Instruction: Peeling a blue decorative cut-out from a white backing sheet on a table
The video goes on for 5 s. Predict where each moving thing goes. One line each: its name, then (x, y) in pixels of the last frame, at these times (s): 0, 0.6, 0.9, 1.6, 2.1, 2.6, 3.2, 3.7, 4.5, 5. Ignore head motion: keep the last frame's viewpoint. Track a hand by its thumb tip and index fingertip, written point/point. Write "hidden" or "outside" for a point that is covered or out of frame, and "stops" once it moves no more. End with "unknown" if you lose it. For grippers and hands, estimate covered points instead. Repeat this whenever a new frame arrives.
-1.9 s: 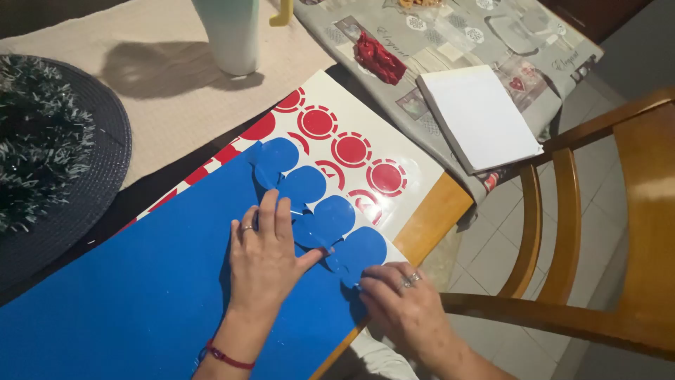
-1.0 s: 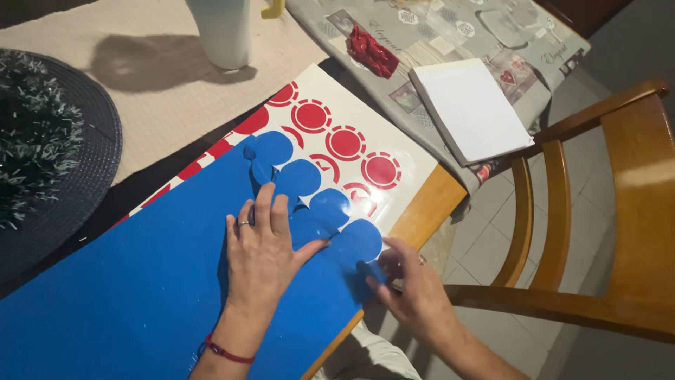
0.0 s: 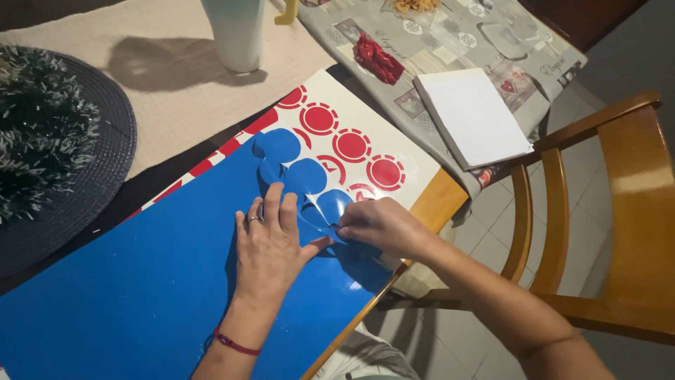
left hand: (328, 243)/(289, 197) (302, 221)/(283, 198) (297, 215)/(280, 198) (279, 219)/(272, 203) (268, 216)/(266, 201) (267, 216)/(265, 200) (260, 219)/(267, 203) (267, 219)/(268, 200) (265, 218)/(262, 199) (270, 211)/(268, 192)
right hand: (341, 230)/(339, 228) (349, 227)/(338, 220) (334, 200)/(320, 196) (321, 208)/(302, 196) (313, 192)/(295, 183) (290, 169)/(277, 173) (286, 159)/(270, 156) (238, 150)/(239, 140) (266, 136)/(256, 123) (282, 170)/(272, 156)

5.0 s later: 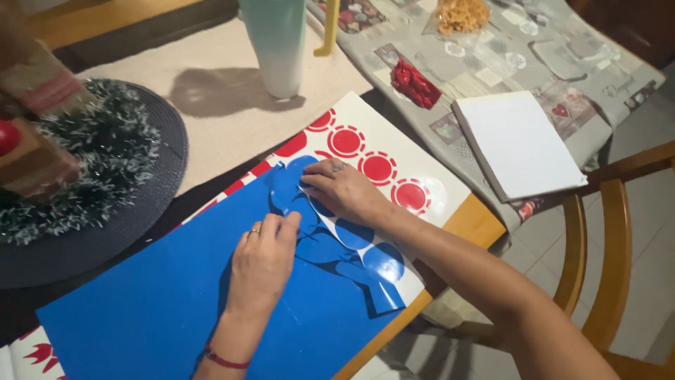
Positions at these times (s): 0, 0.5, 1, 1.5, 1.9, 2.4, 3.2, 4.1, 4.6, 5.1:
left hand: (295, 232)/(295, 215) (302, 243)/(295, 222) (301, 237)/(291, 229) (307, 242)/(296, 231) (305, 238)/(293, 229) (305, 238)/(293, 224) (300, 229)/(291, 193) (269, 170)/(267, 168) (264, 162)/(263, 157) (268, 145)/(271, 142)
right hand: (310, 192)/(302, 179) (352, 250)/(340, 221) (375, 261)/(368, 244) (378, 310)/(382, 294) (371, 342)/(369, 312) (377, 350)/(367, 315) (379, 342)/(382, 316) (383, 333)/(380, 308) (396, 317)/(390, 309) (405, 302)/(402, 273)

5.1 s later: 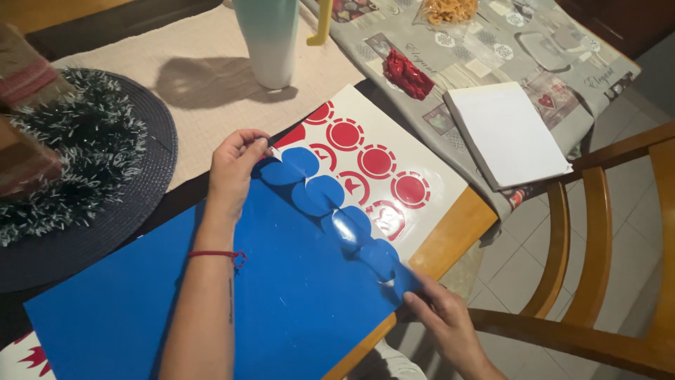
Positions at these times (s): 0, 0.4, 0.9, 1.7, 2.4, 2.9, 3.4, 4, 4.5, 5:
left hand: (265, 141)/(268, 138) (262, 135)/(267, 134) (268, 151)/(277, 138) (268, 159)/(281, 150) (263, 157)/(267, 171) (260, 157)/(272, 176) (264, 173)/(266, 161) (369, 323)/(376, 303) (329, 326)/(346, 312) (309, 329)/(318, 314)
right hand: (407, 296)/(403, 266) (411, 294)/(398, 274) (401, 305)/(398, 277) (406, 294)/(397, 299) (393, 294)/(398, 299) (388, 300)/(387, 291) (398, 299)/(390, 272) (402, 292)/(391, 271) (386, 306)/(376, 277) (386, 306)/(375, 277)

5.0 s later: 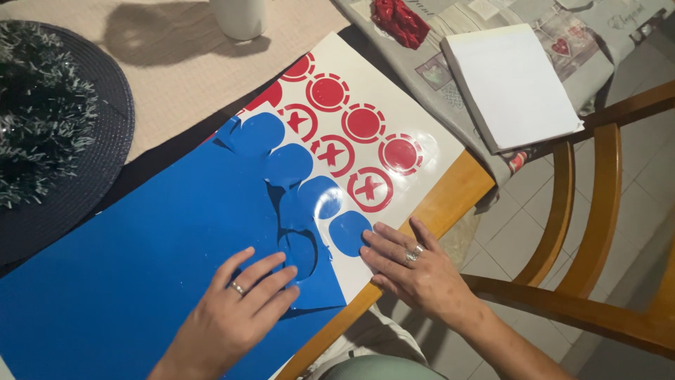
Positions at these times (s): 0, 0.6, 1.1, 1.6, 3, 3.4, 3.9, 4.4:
blue vinyl sheet with circle cut-outs: (171, 264) (167, 269) (170, 270) (168, 275) (185, 262) (191, 263) (195, 260) (203, 258)
white notepad: (510, 88) (510, 88) (510, 88) (510, 88) (505, 90) (531, 58) (382, 171) (370, 174)
left hand: (288, 307)/(297, 292) (280, 312)/(290, 296) (285, 320)/(291, 300) (287, 316)/(300, 297) (282, 243)/(279, 224) (292, 245)/(286, 224) (293, 243)/(287, 221) (293, 235)/(289, 215)
right hand: (372, 280)/(360, 251) (372, 278)/(360, 254) (372, 280)/(359, 255) (330, 244)/(312, 227) (504, 76)/(536, 104) (591, 35)/(590, 39) (411, 124)/(424, 107) (272, 98)/(255, 92)

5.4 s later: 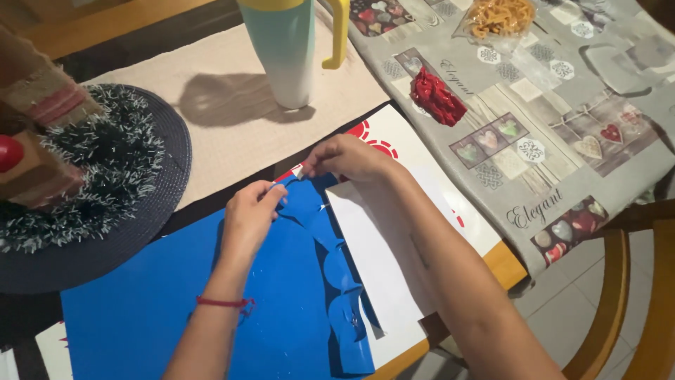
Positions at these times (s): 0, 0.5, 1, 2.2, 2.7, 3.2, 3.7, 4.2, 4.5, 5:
left hand: (285, 189)/(287, 198) (266, 203)/(272, 211) (249, 203)/(258, 217) (288, 216)/(282, 206) (299, 207)/(280, 206) (290, 198)/(276, 195) (250, 191)/(255, 189) (250, 191)/(257, 192) (248, 186)/(268, 204) (283, 234)/(273, 205)
right hand: (316, 169)/(304, 172) (318, 179)/(298, 176) (320, 179)/(300, 176) (301, 190)/(292, 176) (305, 183)/(285, 173) (310, 183)/(285, 173) (307, 202)/(295, 175) (310, 205)/(296, 172) stops

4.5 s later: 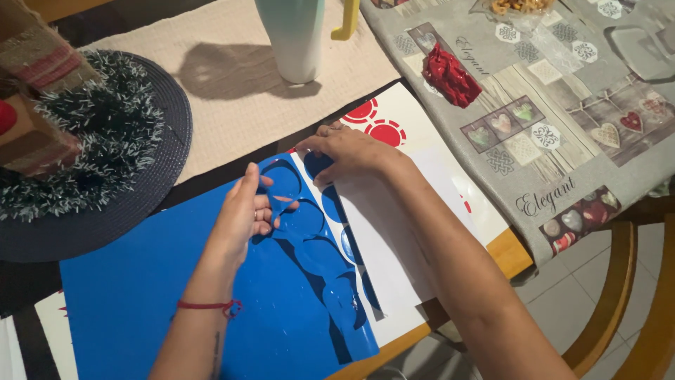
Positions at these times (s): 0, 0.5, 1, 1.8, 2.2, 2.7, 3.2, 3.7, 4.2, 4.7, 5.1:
left hand: (253, 164)/(273, 183) (287, 214)/(278, 184) (283, 208)/(282, 195) (290, 217)/(283, 214) (274, 209)/(280, 213) (268, 208)/(273, 213) (262, 180)/(273, 194) (248, 180)/(263, 175) (241, 183)/(262, 180) (266, 196)/(288, 207) (293, 245)/(296, 243)
right hand: (318, 183)/(302, 151) (319, 185)/(302, 151) (318, 184)/(300, 150) (318, 183)/(300, 148) (317, 182)/(299, 148) (312, 184)/(300, 150) (312, 185)/(299, 149) (300, 165)/(300, 147) (306, 178)/(304, 150) (297, 212)/(292, 142) (296, 189)/(297, 141)

